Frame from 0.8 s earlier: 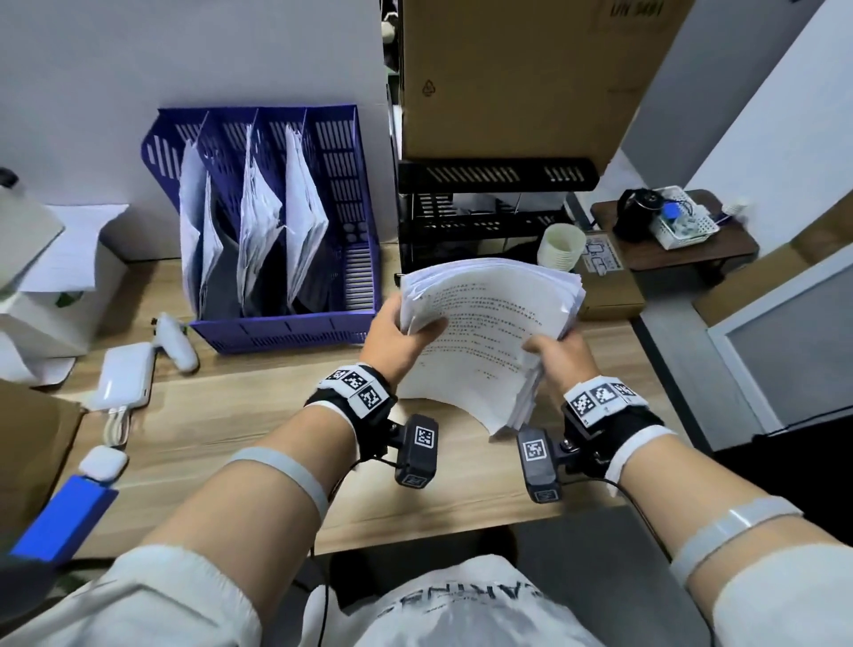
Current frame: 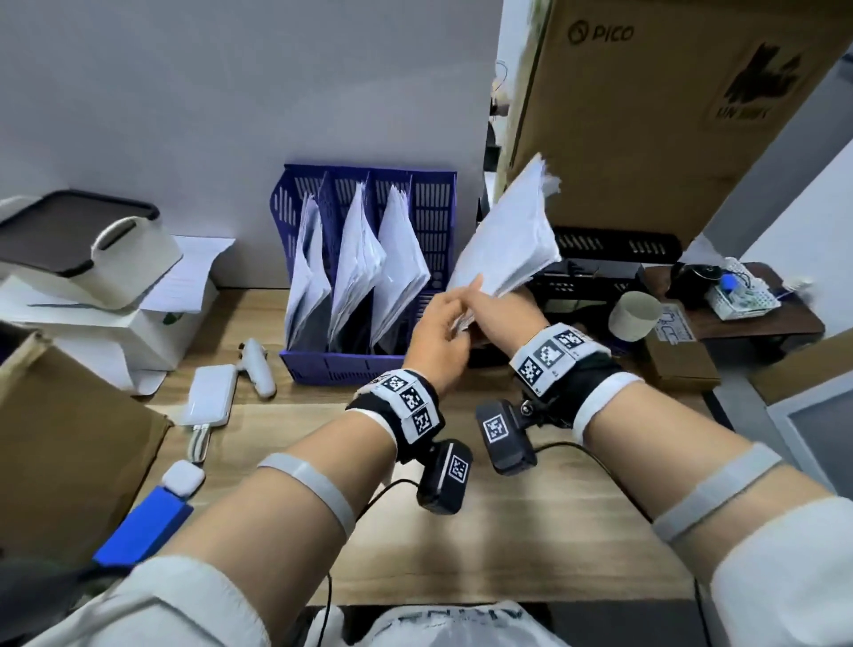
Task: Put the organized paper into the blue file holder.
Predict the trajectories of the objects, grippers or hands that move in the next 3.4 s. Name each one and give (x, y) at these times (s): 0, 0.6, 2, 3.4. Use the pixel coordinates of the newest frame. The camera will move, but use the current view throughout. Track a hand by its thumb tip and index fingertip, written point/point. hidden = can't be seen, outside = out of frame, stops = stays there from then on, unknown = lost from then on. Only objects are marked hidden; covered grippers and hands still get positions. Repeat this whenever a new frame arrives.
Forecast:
stack of white printed paper: (508, 240) (450, 274) (465, 233) (437, 270)
left hand: (458, 337)/(474, 290) (407, 328)/(391, 287) (465, 336)/(434, 285) (315, 360)/(309, 373)
right hand: (467, 286)/(467, 302) (454, 283)/(449, 273) (464, 243)/(467, 235) (428, 355)/(446, 336)

